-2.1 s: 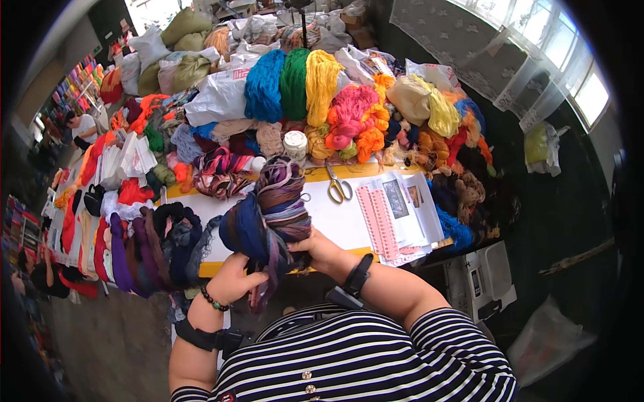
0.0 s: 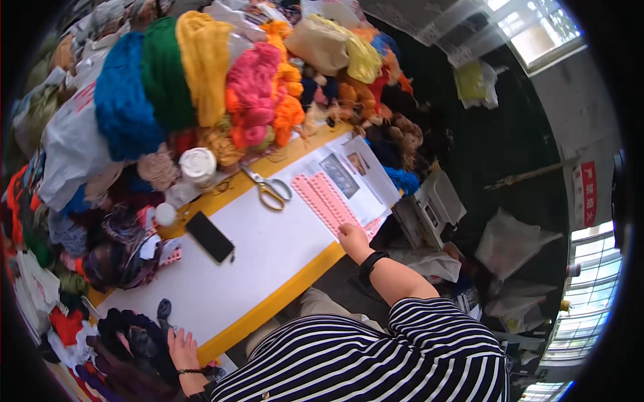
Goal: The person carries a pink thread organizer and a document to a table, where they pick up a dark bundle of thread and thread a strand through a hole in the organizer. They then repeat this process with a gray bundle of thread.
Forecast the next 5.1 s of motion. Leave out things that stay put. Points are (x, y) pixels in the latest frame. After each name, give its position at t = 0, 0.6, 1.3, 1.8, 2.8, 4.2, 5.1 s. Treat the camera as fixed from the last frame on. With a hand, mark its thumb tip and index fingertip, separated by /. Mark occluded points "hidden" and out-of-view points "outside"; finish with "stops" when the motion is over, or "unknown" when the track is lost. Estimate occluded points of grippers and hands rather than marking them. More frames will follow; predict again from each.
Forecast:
pink thread organizer: (334, 204) (328, 201) (290, 261) (287, 270) (265, 300) (254, 320) (254, 315)
pink thread organizer: (316, 206) (316, 206) (316, 206) (317, 204) (317, 208) (296, 256) (296, 256)
left hand: (175, 333)/(169, 326) (248, 318)/(244, 312) (289, 261)/(287, 257) (284, 273)/(283, 269) (250, 292)/(274, 279) (240, 311)/(257, 296) (238, 307)/(258, 292)
right hand: (337, 232)/(338, 227) (339, 224)/(345, 208) (300, 267)/(296, 258) (327, 230)/(332, 214) (331, 226)/(336, 206) (329, 225)/(332, 209) (359, 197)/(359, 188)

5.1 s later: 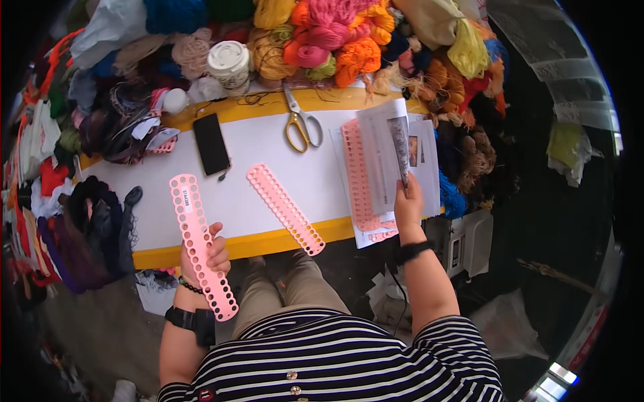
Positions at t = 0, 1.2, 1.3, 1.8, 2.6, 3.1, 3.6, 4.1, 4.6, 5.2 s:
pink thread organizer: (200, 248) (164, 271) (162, 271) (173, 260) (274, 223) (265, 218) (269, 221) (268, 221) (263, 223) (258, 221)
pink thread organizer: (286, 209) (283, 200) (295, 194) (315, 189) stops
printed color chart sheet: (387, 153) (201, 207) (201, 207) (201, 207) (206, 207) (204, 208) (202, 209) (207, 208) (199, 211) (196, 211)
left hand: (190, 230)/(219, 226) (153, 253)/(175, 246) (152, 254)/(174, 246) (166, 244)/(181, 245) (208, 261)/(199, 236) (200, 266)/(191, 242) (193, 259)/(187, 241) (195, 257)/(189, 241) (182, 246)/(171, 232) (167, 233)/(151, 222)
right hand: (393, 184)/(399, 174) (270, 222)/(279, 195) (281, 220)/(285, 195) (231, 252)/(233, 235) (280, 223)/(281, 225) (273, 218)/(278, 221) (276, 223)/(282, 226) (275, 225)/(280, 226) (268, 209)/(270, 197) (278, 196)/(272, 183)

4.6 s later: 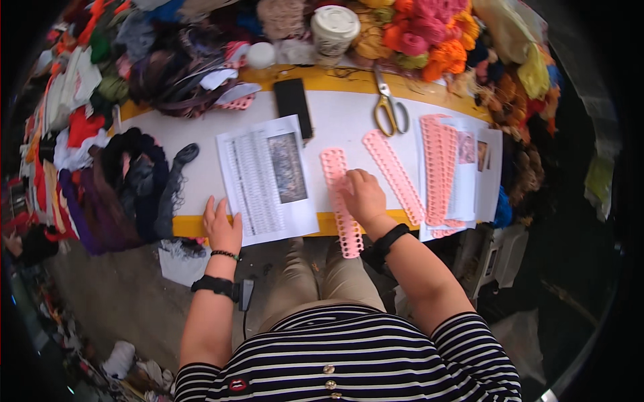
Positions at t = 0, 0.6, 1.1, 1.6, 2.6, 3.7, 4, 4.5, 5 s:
pink thread organizer: (342, 202) (324, 192) stops
gray thread bundle: hidden hidden hidden hidden hidden (99, 25) (102, 27) hidden (35, 300)
left hand: (236, 216)/(224, 200) (219, 200)/(202, 186) unknown
right hand: (346, 189)/(350, 176) (355, 177)/(352, 163) (356, 177)/(354, 162) (356, 177)/(355, 162) (361, 175)/(361, 161) (387, 260)/(404, 249) (385, 283)/(405, 277) (383, 243)/(397, 231) (141, 297)/(106, 235)

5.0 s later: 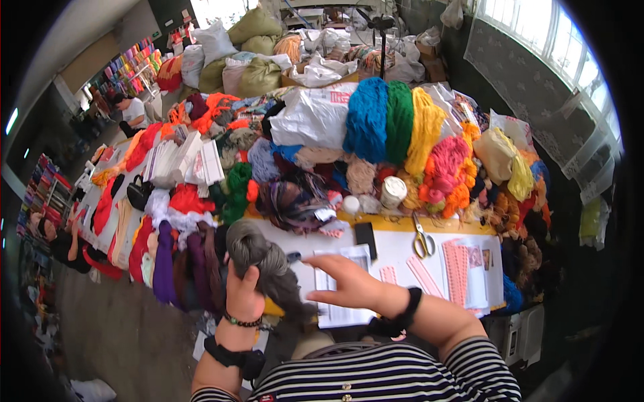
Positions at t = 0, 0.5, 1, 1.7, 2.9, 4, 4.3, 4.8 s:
gray thread bundle: (262, 261) (368, 346) (350, 379) (292, 374) (267, 361) (249, 373) (248, 371) (270, 369)
left hand: (250, 269)/(247, 241) (324, 339)/(344, 313) (311, 376)/(316, 348) (251, 348)/(282, 336) (275, 352)/(273, 330) (273, 353)/(280, 344) (263, 347)/(272, 343) (296, 356)/(294, 332)
right hand: (313, 295)/(308, 261) (392, 343)/(391, 325) (372, 377)/(376, 379) (293, 392)/(297, 393) (276, 353)/(275, 351) (284, 354)/(280, 356) (294, 343)/(286, 344) (292, 349)/(295, 355)

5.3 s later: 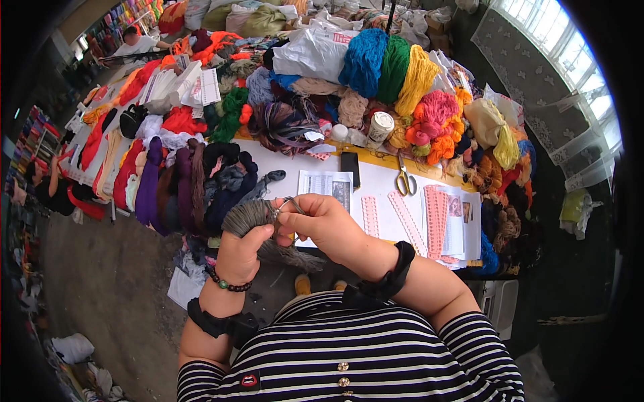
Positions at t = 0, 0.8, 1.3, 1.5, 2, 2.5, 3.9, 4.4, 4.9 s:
gray thread bundle: (250, 218) (251, 216) (247, 215) (240, 215) (254, 219) (251, 217) (258, 218) (260, 217) (248, 257)
gray thread strand: hidden hidden hidden (288, 195) (291, 206) (293, 204) (293, 207) (295, 206) (427, 194)
left hand: (268, 227)/(279, 207) (275, 223)/(284, 205) (261, 208)/(272, 208) (252, 212)/(262, 204) (276, 228)/(283, 206) (272, 225)/(282, 203) (281, 224)/(286, 199) (280, 222)/(288, 203) (170, 269)/(168, 258)
right hand: (281, 218)/(277, 221) (284, 210)/(281, 216) (283, 211)/(280, 218) (298, 192)/(293, 199) (281, 216)/(277, 218) (286, 214)/(281, 217) (283, 217)/(282, 222) (285, 215)/(284, 220) (471, 170)/(468, 167)

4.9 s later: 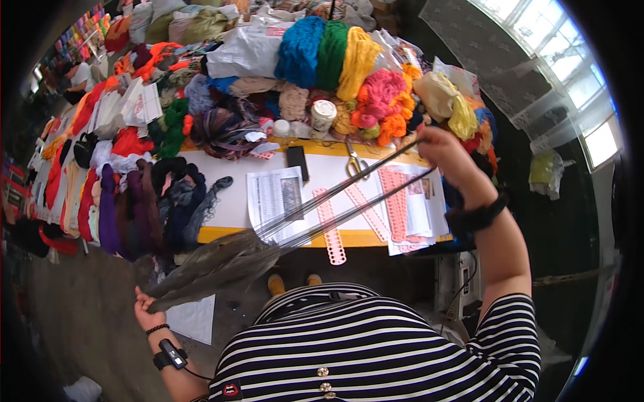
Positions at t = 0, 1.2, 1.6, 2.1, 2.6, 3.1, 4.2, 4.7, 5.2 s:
pink thread organizer: (329, 226) (329, 226) (329, 226) (329, 226) (329, 226) (335, 193) (331, 191) (328, 196) (329, 191)
gray thread bundle: (211, 269) (263, 257) (268, 250) (265, 215) (292, 219) (295, 218) (295, 218) (283, 222) (287, 212)
gray thread strand: (372, 181) (288, 259) (306, 242) (403, 201) (383, 206) (380, 208) (375, 207) (363, 207) (364, 209)
left hand: (140, 295)/(136, 285) (275, 261)/(279, 263) (283, 253)/(289, 255) (278, 208)/(283, 210) (309, 210)/(311, 211) (315, 208)/(313, 210) (315, 209)/(312, 202) (297, 216)/(294, 211) (301, 205)/(296, 201)
right hand: (418, 149)/(415, 146) (296, 256)/(288, 250) (340, 217)/(331, 219) (369, 202)/(370, 202) (337, 211)/(336, 214) (325, 212)/(324, 216) (318, 204)/(323, 211) stops

